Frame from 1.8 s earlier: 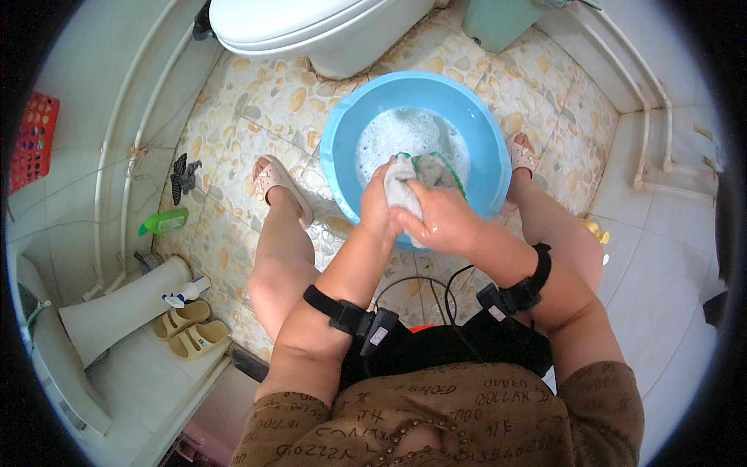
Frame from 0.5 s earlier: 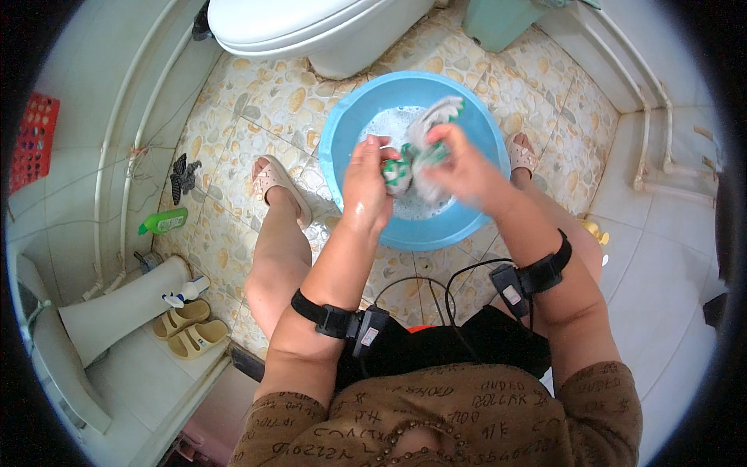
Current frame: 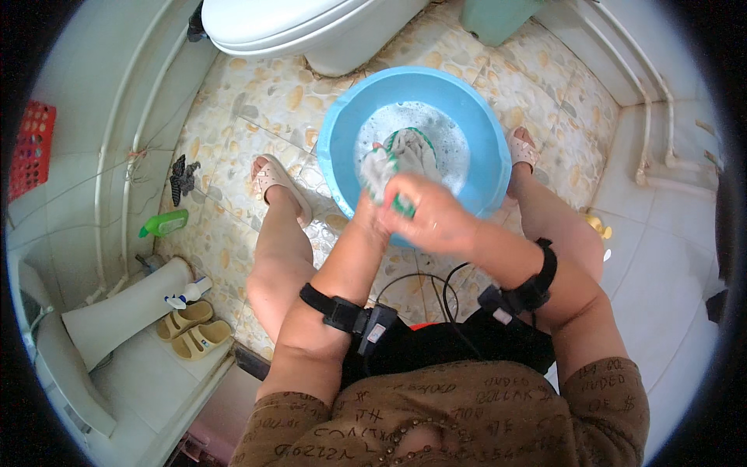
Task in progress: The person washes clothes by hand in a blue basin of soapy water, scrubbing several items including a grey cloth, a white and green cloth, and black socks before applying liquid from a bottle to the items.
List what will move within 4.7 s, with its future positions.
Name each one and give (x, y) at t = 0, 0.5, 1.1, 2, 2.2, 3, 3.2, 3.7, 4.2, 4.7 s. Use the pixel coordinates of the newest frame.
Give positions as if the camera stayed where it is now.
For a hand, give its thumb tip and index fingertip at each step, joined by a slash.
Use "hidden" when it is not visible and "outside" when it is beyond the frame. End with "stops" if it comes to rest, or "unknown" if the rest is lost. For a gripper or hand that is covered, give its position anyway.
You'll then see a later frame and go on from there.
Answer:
white cloth with green trim: (394, 166) (417, 179) (406, 165) (421, 163) (399, 154) (393, 154) (374, 200) (320, 158) (314, 158) (330, 151)
blue plastic basin: (414, 154) (414, 154) (414, 154) (414, 154) (414, 154) (414, 154) (414, 154) (424, 149) (441, 129) (383, 112)
left hand: (386, 144)/(417, 147) (397, 156)/(415, 152) (402, 165)/(412, 161) (390, 165)/(366, 169) (358, 165)/(351, 163) (387, 187)/(356, 160) (372, 167)/(355, 146) (302, 146)/(301, 135) (316, 147)/(318, 141) (327, 144)/(317, 139)
right hand: (385, 211)/(392, 196) (404, 156)/(411, 144) (406, 166)/(414, 164) (411, 156)/(414, 138) (372, 175)/(364, 154) (392, 158)/(386, 141) (391, 204)/(382, 176) (461, 211)/(457, 212) (511, 161)/(512, 156) (407, 87)/(418, 84)

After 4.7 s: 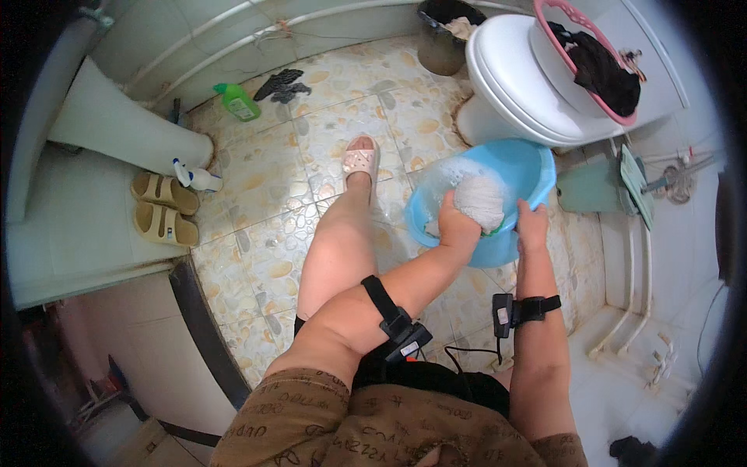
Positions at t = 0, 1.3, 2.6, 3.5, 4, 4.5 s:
white cloth with green trim: (479, 201) (493, 210) (496, 215) (466, 177) (469, 175) (454, 175)
blue plastic basin: (484, 198) (488, 212) (483, 209) (501, 268) (573, 246) (512, 238)
left hand: (484, 196)/(474, 186) (495, 204)/(489, 192) (494, 201)/(488, 198) (460, 167)/(456, 166) (462, 164)/(454, 163) (464, 165)/(459, 166)
right hand: (523, 201)/(527, 204) (535, 236)/(536, 231) (518, 219)/(518, 219) (558, 260)/(565, 257) (604, 237)/(609, 234) (547, 277)/(546, 277)

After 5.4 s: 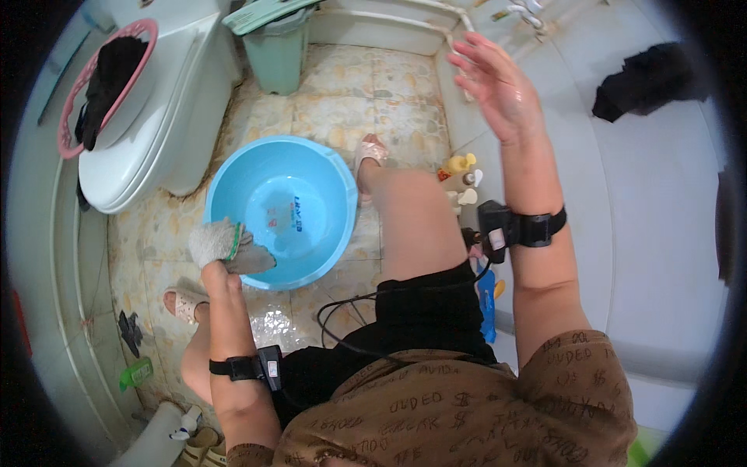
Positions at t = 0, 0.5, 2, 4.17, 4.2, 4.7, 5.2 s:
white cloth with green trim: (228, 245) (236, 258) (273, 235) stops
translucent pump bottle: (461, 182) (461, 182) (291, 173) (307, 246) (307, 246) (307, 245) (312, 252)
left hand: (211, 231)/(216, 223) (227, 244)/(229, 236) (248, 229)/(257, 211) (329, 260)/(303, 256) stops
right hand: (489, 56)/(475, 48) (478, 187)/(483, 184) (310, 74)/(305, 80) (271, 208)/(271, 194) (270, 207)/(270, 192) (270, 206)/(270, 188) (274, 204)/(276, 198)

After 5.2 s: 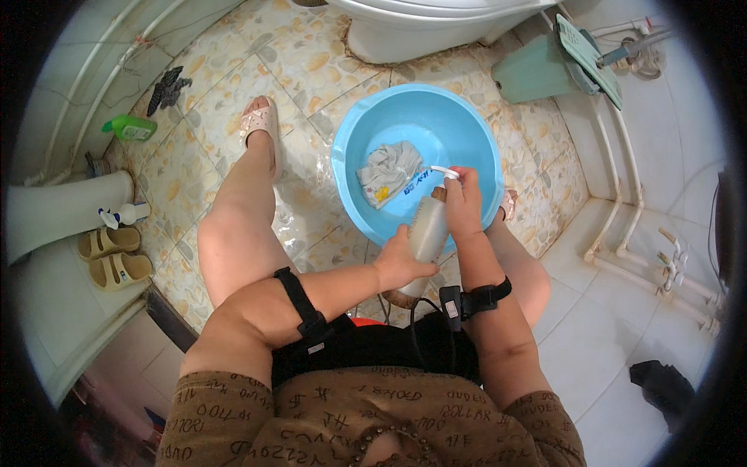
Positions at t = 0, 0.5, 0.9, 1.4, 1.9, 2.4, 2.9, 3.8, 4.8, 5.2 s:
white cloth with green trim: (390, 173) (390, 173) (390, 173) (390, 173) (390, 173) (390, 173) (390, 173) (390, 173) (384, 172) (414, 157)
translucent pump bottle: (425, 237) (424, 236) (436, 219) (459, 207) (587, 258) (528, 294) (521, 315) hidden hidden hidden
left hand: (435, 266)/(411, 234) (432, 264)/(410, 231) (429, 256)/(414, 210) (424, 235)/(423, 185) (395, 223)/(393, 199) (377, 213)/(376, 194) (374, 213)/(371, 196) (360, 141)/(354, 139) (342, 152)/(348, 157) (382, 144)/(382, 161)
right hand: (450, 174)/(452, 169) (452, 174)/(452, 171) (469, 171)/(470, 163) (506, 187)/(508, 180) (620, 268)/(615, 267) (572, 308)/(565, 308) (538, 315)/(539, 320) (613, 255)/(614, 244) (410, 170)/(408, 163) (449, 178)/(442, 158)

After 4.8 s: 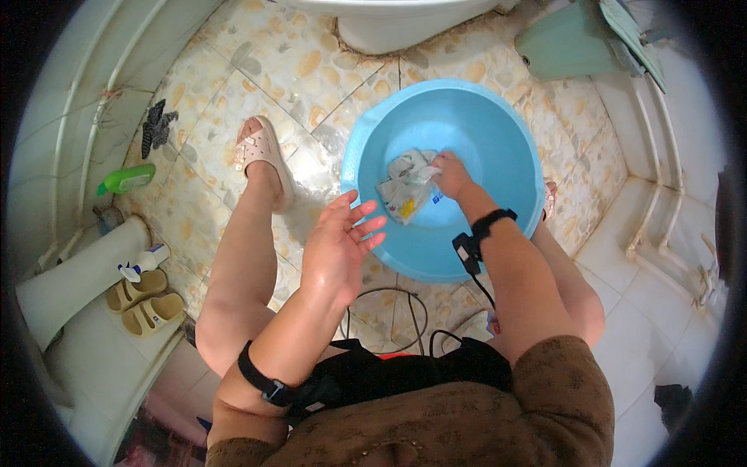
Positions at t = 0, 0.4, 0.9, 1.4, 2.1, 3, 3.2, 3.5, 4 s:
white cloth with green trim: (407, 183) (438, 195) (457, 190) (466, 183) (461, 186) (471, 216) (549, 254) (551, 364) (433, 201)
left hand: (349, 198)/(359, 194) (397, 178)/(402, 187) (428, 174)/(434, 153) (436, 176)/(439, 148) (437, 178)/(440, 156) (438, 164)/(460, 158) (414, 211)/(493, 167) (381, 332)/(491, 240) (424, 196)/(429, 187)
right hand: (437, 176)/(433, 168) (482, 215)/(472, 189) (518, 201)/(511, 166) (509, 228)/(513, 178) (513, 192)/(519, 158) (511, 190)/(497, 196) (593, 239)/(572, 247) (640, 389)/(622, 356) (441, 209)/(446, 208)

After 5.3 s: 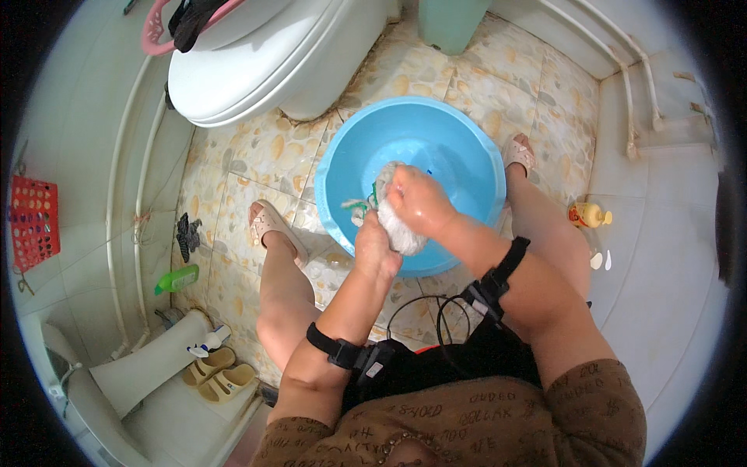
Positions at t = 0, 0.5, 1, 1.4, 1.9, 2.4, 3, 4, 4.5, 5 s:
white cloth with green trim: (391, 212) (392, 213) (391, 201) (399, 215) (404, 220) (397, 196) (387, 222) (389, 216) (403, 235) (397, 186)
left hand: (373, 202)/(390, 195) (368, 199)/(385, 187) (373, 192)/(404, 196) (389, 198)/(405, 192) (383, 201)/(399, 190) (376, 199)/(404, 203) (379, 204)/(390, 199) (368, 195)/(376, 185) (404, 225)/(398, 207) (374, 194)/(370, 180)
right hand: (390, 194)/(396, 187) (405, 180)/(411, 180) (385, 198)/(393, 191) (395, 195)/(400, 192) (421, 163)/(428, 169) (376, 229)/(378, 204) (373, 249)/(379, 232) (381, 208)/(384, 176) (404, 196)/(382, 209) (413, 165)/(410, 138)

